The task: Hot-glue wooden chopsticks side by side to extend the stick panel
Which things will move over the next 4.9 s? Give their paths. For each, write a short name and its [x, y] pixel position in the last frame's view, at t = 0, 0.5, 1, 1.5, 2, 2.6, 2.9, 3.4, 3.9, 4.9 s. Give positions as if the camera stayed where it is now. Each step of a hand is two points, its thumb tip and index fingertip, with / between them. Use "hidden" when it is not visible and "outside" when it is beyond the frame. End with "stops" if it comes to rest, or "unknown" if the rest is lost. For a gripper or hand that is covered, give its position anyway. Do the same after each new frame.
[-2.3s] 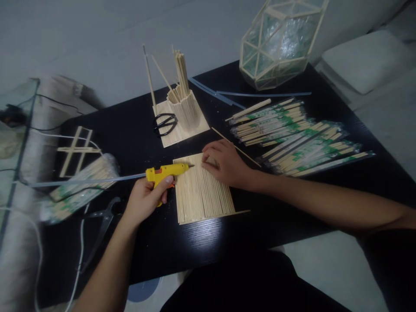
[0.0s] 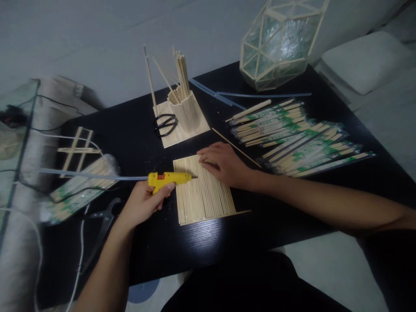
yellow hot glue gun: [168, 179] [170, 183] [171, 189] [172, 193] [174, 199] [175, 204] [174, 206] [176, 204] [171, 188] [165, 171]
left hand: [173, 185]/[167, 200] [173, 190]/[161, 208] [172, 195]/[158, 213] [174, 200]/[161, 214] [176, 206]/[166, 216] [177, 213]/[169, 220] [175, 216]/[170, 221] [176, 215]/[172, 220] [175, 195]/[164, 208] [170, 173]/[162, 200]

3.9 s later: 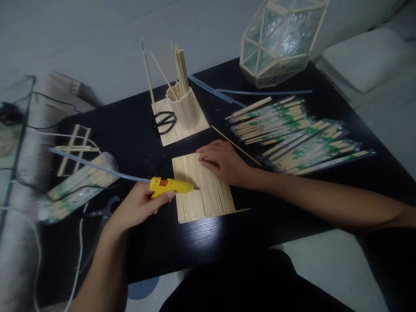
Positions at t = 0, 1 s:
yellow hot glue gun: [170, 186] [164, 169]
left hand: [174, 193]/[163, 206] [169, 172]/[161, 198]

